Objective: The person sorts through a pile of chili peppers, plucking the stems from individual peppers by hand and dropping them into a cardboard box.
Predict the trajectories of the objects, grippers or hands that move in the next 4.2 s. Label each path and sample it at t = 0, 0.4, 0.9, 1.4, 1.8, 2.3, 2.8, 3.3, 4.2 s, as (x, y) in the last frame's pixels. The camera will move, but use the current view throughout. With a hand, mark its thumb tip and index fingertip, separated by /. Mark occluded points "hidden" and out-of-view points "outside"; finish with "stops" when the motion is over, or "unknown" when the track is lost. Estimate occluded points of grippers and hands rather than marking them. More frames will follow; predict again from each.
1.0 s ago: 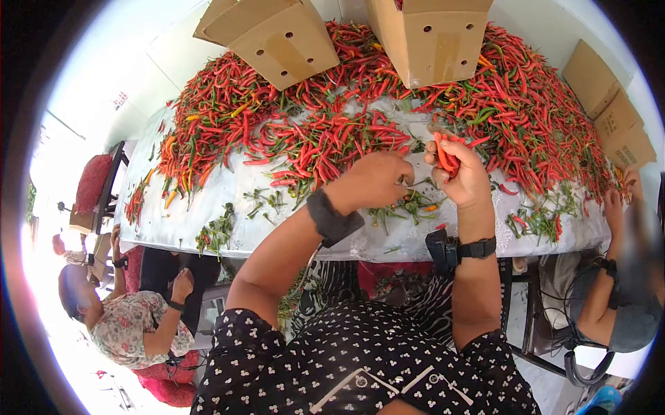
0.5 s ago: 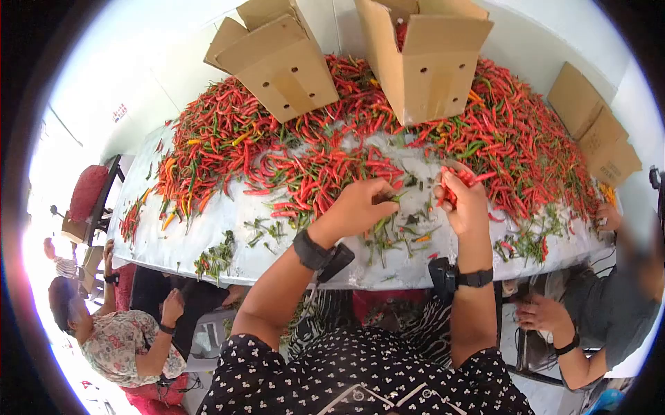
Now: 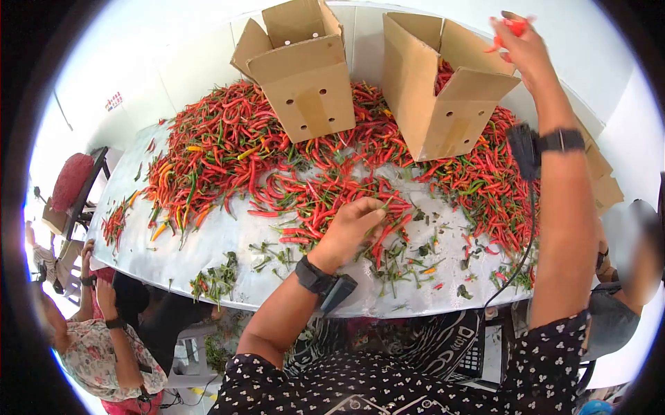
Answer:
curved red chili: hidden hidden hidden hidden hidden hidden hidden (352, 191) (405, 207)
left hand: (381, 210)/(385, 210) (376, 212)/(374, 211) (379, 217)/(379, 215) (381, 218)/(384, 213) (326, 144)/(324, 138) (280, 107)/(276, 96) (299, 204)/(303, 189) (346, 193)/(344, 196) (382, 228)/(382, 224)
right hand: (500, 25)/(509, 19) (410, 210)/(410, 202) (387, 215)/(388, 211) (404, 220)/(402, 223) (391, 245)/(392, 247) (408, 239)/(409, 240) (403, 240)/(400, 238) (395, 232)/(391, 233) (399, 214)/(397, 216)

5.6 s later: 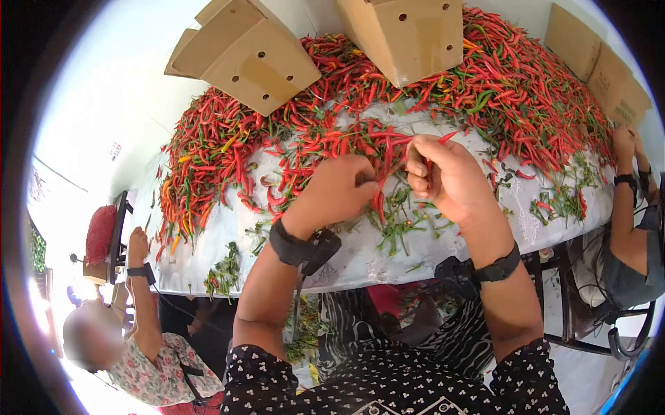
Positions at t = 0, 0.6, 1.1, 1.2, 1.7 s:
curved red chili: (434, 148) (419, 163) (453, 147) (457, 147) (455, 154)
red chili: (388, 164) (395, 150) (440, 130) (445, 130) (449, 143)
left hand: (375, 189)/(367, 183) (372, 183)/(371, 180) (387, 183)/(381, 185) (399, 176)/(389, 173) (388, 167)/(385, 158)
right hand: (420, 135)/(416, 155) (387, 153)/(394, 163) (448, 110)/(442, 124) (454, 110)/(447, 124) (448, 115)/(444, 127)

